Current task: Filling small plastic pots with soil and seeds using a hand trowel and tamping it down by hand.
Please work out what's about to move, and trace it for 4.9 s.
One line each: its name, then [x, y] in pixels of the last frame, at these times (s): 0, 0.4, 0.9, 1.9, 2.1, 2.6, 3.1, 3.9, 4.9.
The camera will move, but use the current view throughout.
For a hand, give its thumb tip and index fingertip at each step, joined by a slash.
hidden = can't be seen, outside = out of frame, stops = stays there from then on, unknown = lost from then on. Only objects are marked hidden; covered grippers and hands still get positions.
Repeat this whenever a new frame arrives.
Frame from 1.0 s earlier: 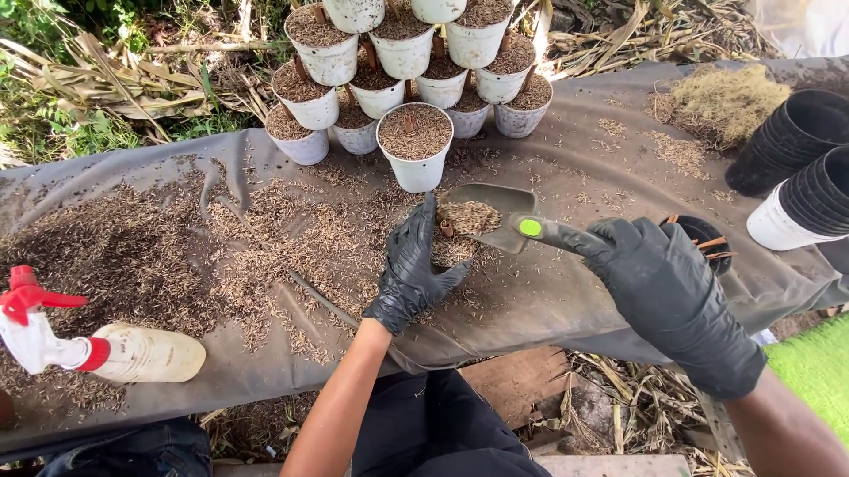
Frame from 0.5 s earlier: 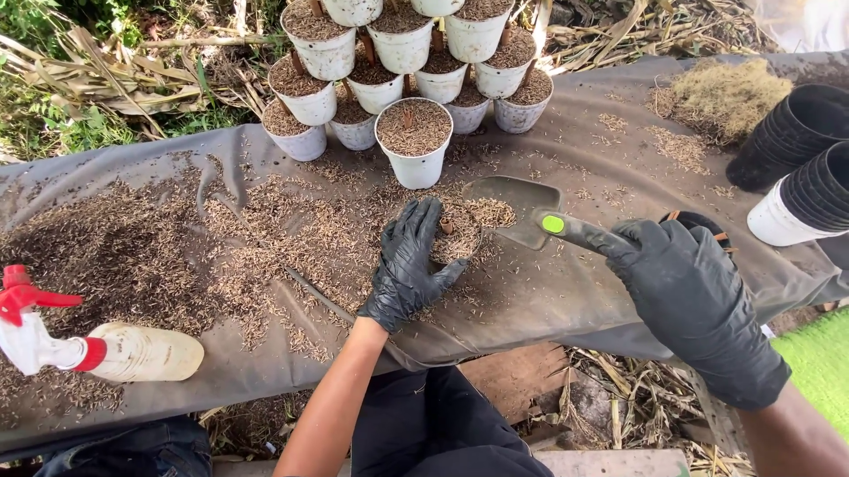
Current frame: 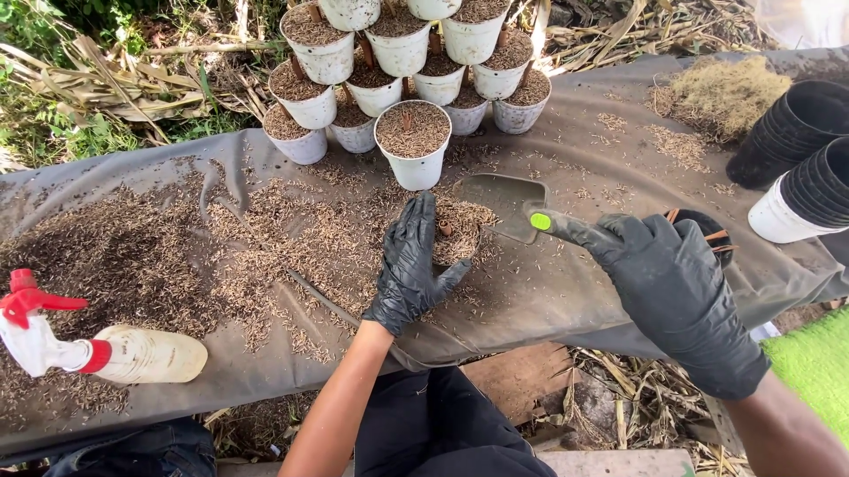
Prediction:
hand trowel with gray and green handle: [541, 221] [526, 221] [515, 222] stops
left hand: [468, 259]/[431, 197] [463, 258]/[435, 201] [457, 264]/[422, 195] [456, 263]/[440, 203] [462, 269]/[442, 202] [456, 264]/[437, 202] [466, 267]/[436, 199] [457, 265]/[437, 198] [412, 272]/[405, 217]
right hand: [623, 247]/[571, 221] [585, 244]/[562, 215] [545, 256]/[549, 243] [450, 260]/[450, 201] [444, 263]/[445, 205] [454, 266]/[450, 204] [453, 275]/[451, 206] [452, 258]/[445, 205] [424, 309]/[417, 263]

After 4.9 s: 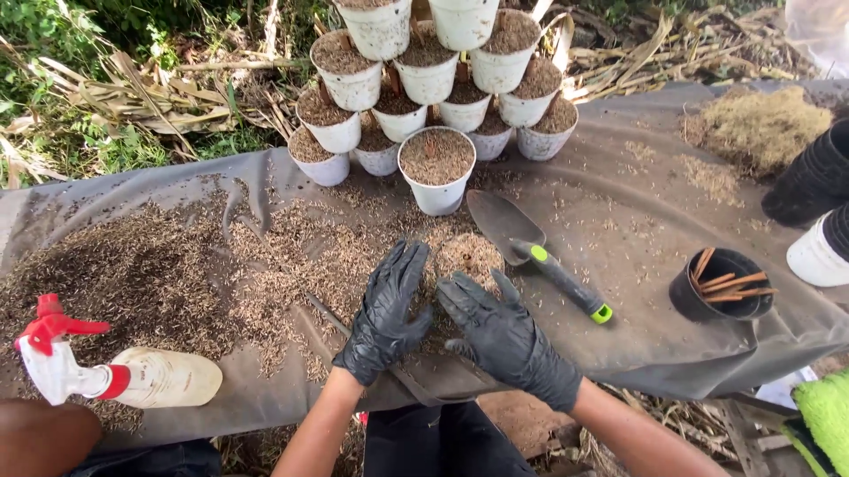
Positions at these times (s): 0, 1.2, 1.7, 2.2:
left hand: [432, 304]/[426, 250] [460, 338]/[467, 272] [472, 315]/[472, 268] [476, 297]/[454, 248]
right hand: [442, 342]/[437, 295] [472, 327]/[467, 284] [473, 316]/[471, 280] [470, 311]/[477, 259]

